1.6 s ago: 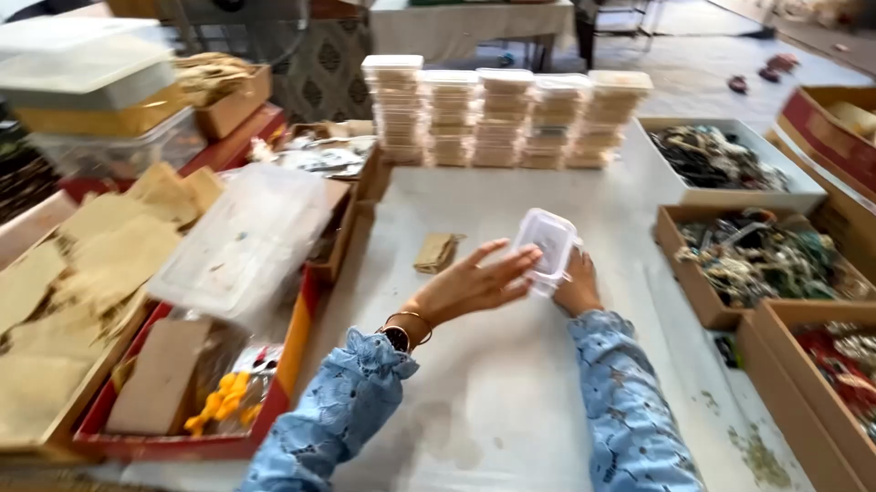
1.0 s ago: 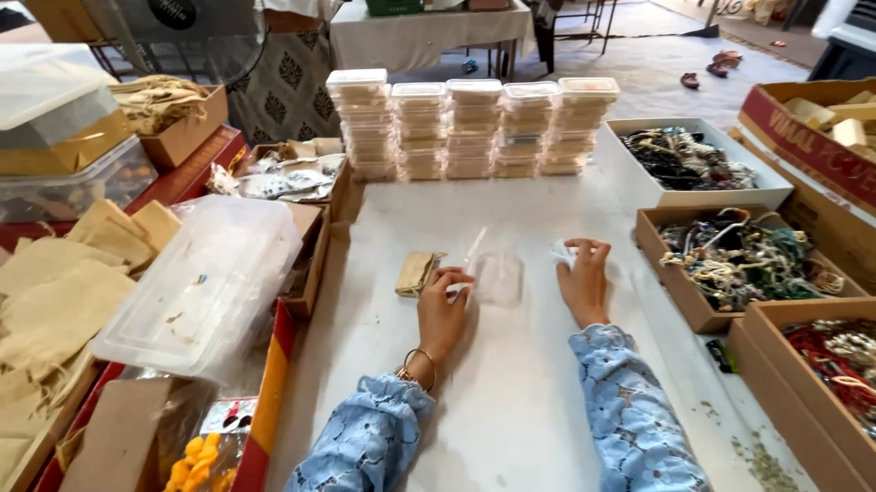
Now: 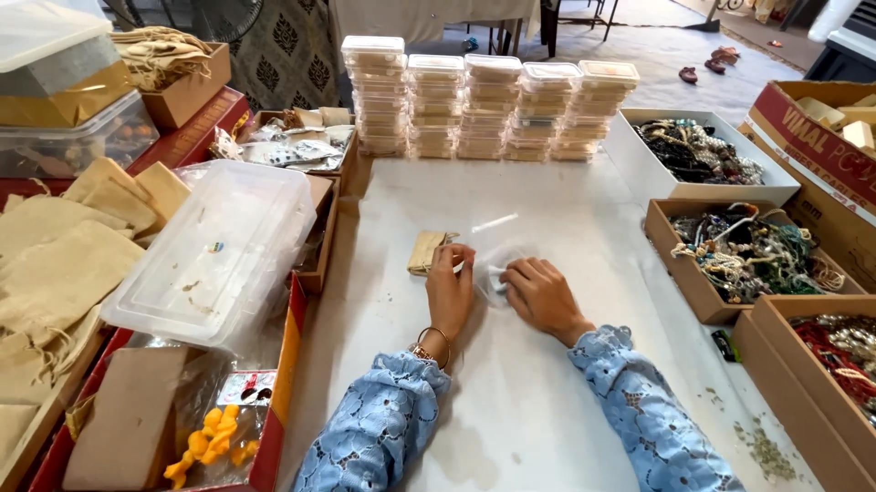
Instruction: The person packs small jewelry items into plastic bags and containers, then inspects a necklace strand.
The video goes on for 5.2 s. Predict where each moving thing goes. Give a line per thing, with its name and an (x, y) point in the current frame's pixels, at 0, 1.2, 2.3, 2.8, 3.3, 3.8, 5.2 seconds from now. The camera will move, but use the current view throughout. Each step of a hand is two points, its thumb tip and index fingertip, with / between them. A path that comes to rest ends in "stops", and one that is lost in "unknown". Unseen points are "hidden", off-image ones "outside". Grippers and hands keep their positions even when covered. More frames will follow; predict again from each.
pale blue-grey wiping cloth: (500, 279) (492, 279) (499, 276) (524, 290) (502, 289) (517, 282) (510, 277)
left hand: (471, 259)/(470, 253) (503, 300)/(488, 254) stops
right hand: (509, 285)/(507, 279) (496, 299)/(494, 288) (502, 291)/(503, 273) (521, 267)/(524, 280) (493, 299)/(495, 275) (497, 302)/(528, 274) (504, 292)/(514, 275)

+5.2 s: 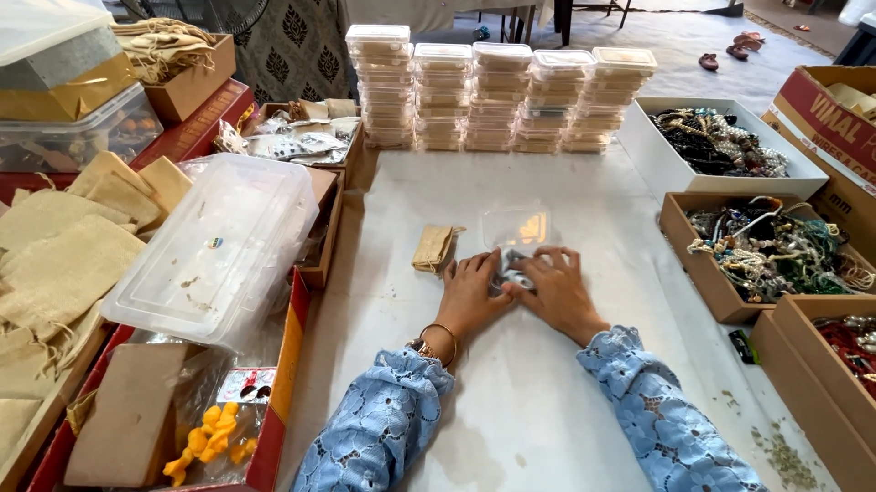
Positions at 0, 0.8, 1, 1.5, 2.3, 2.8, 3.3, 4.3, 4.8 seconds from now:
right hand: (508, 285)/(519, 267) (508, 275)/(515, 273) (518, 269)/(531, 269) (508, 279)/(515, 267) (502, 282)/(509, 273) (510, 280)/(518, 264) (505, 277)/(517, 278) (517, 272)/(531, 282) (504, 289)/(510, 262)

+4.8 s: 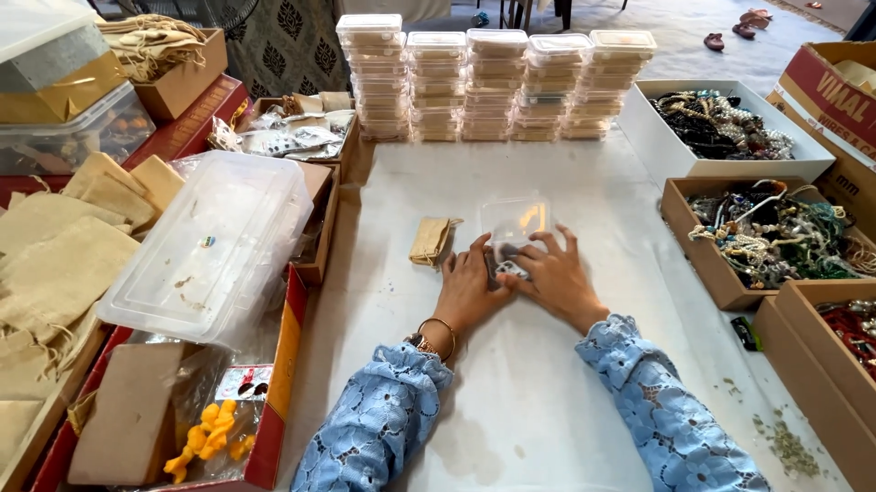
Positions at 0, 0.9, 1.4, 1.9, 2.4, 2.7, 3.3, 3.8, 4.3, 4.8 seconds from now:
pale blue-grey wiping cloth: (505, 262) (519, 270) (494, 265) (522, 260) (528, 263) (501, 265) (511, 264) (529, 259) (500, 265) (504, 264)
right hand: (500, 281)/(507, 254) (526, 269)/(523, 267) (495, 282)/(499, 270) (511, 270)/(532, 264) (515, 264)/(537, 268) (503, 273)/(512, 269) (502, 285)/(517, 252) (516, 263)/(545, 260) (499, 275)/(508, 265) (503, 276)/(502, 264)

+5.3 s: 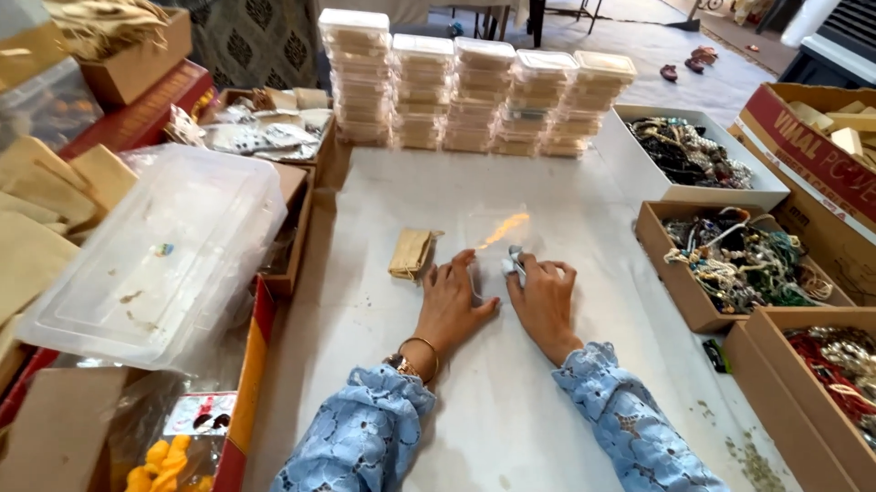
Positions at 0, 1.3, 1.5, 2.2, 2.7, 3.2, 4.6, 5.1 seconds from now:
pale blue-grey wiping cloth: (516, 262) (510, 307) (496, 312) (498, 308) (517, 299) (536, 290) (615, 297) (615, 297)
left hand: (496, 302)/(469, 252) (494, 309)/(468, 259) (493, 305)/(467, 257) (485, 303)/(469, 258) (492, 310)/(471, 258) (496, 307)/(470, 260) (497, 308)/(472, 259) (444, 267)/(434, 247)
right hand: (514, 275)/(519, 263) (500, 284)/(513, 282) (488, 298)/(501, 281) (483, 301)/(488, 295) (482, 304)/(485, 291) (490, 297)/(513, 283) (523, 264)/(532, 246) (501, 282)/(502, 258)

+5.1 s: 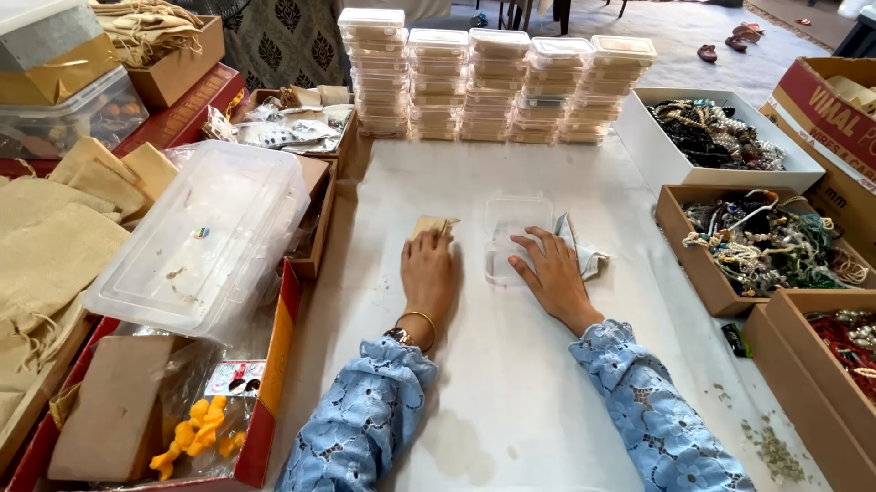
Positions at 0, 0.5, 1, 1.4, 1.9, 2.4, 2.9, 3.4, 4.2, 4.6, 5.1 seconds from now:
small clear hinged plastic box: (517, 249) (514, 248) (512, 270) (514, 257) stops
folded beige drawstring pouch: (431, 231) (430, 228) (515, 246) (513, 251) (512, 262) (513, 267) stops
left hand: (457, 247)/(447, 228) (432, 246)/(434, 222) (495, 231)/(491, 211) (500, 230)/(499, 223) (506, 256)/(504, 250) (501, 259)/(501, 253) (503, 260)/(503, 259) (502, 261)/(503, 259) (500, 261)/(499, 260) (501, 261)/(499, 260) (483, 255)/(486, 236)
right hand: (513, 261)/(514, 238) (516, 265)/(514, 235) (533, 244)/(541, 213) (532, 244)/(532, 224) (529, 246)/(534, 238) (529, 250)/(532, 250) (550, 232)/(538, 243) (545, 234)/(533, 248) (551, 233)/(543, 237) (542, 239)/(536, 245) (542, 238)/(539, 244)

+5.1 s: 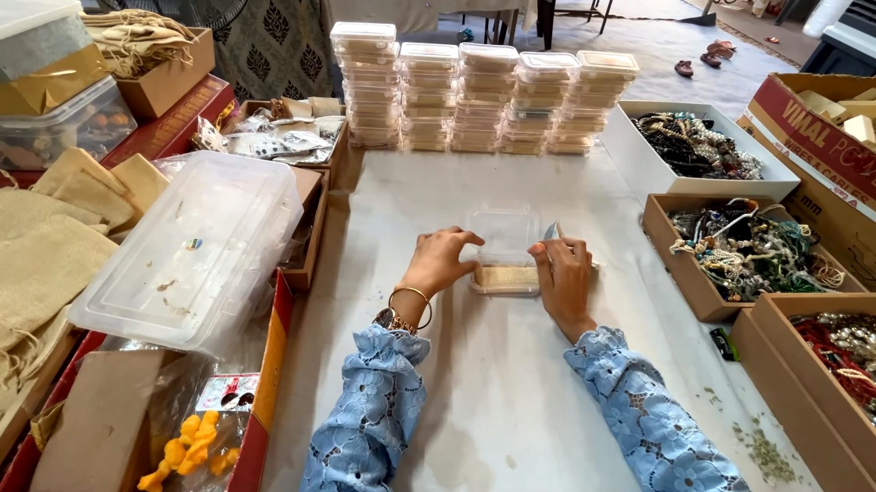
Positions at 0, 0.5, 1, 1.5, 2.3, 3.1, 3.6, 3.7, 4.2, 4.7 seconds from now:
folded beige drawstring pouch: (506, 277) (507, 277) (507, 279) (507, 279) (493, 266) stops
left hand: (477, 264)/(480, 246) (482, 286)/(476, 239) (473, 259)/(458, 223) (470, 255)/(470, 226) (474, 239)/(474, 235) (479, 273)/(477, 244) (474, 281)/(471, 247) stops
right hand: (535, 247)/(532, 252) (530, 251)/(526, 259) (542, 257)/(545, 231) (542, 257)/(545, 225) (547, 250)/(528, 234) (526, 257)/(522, 248) (522, 261)/(520, 251) (521, 262)/(520, 250) (518, 264)/(509, 251) (513, 294)/(508, 252)

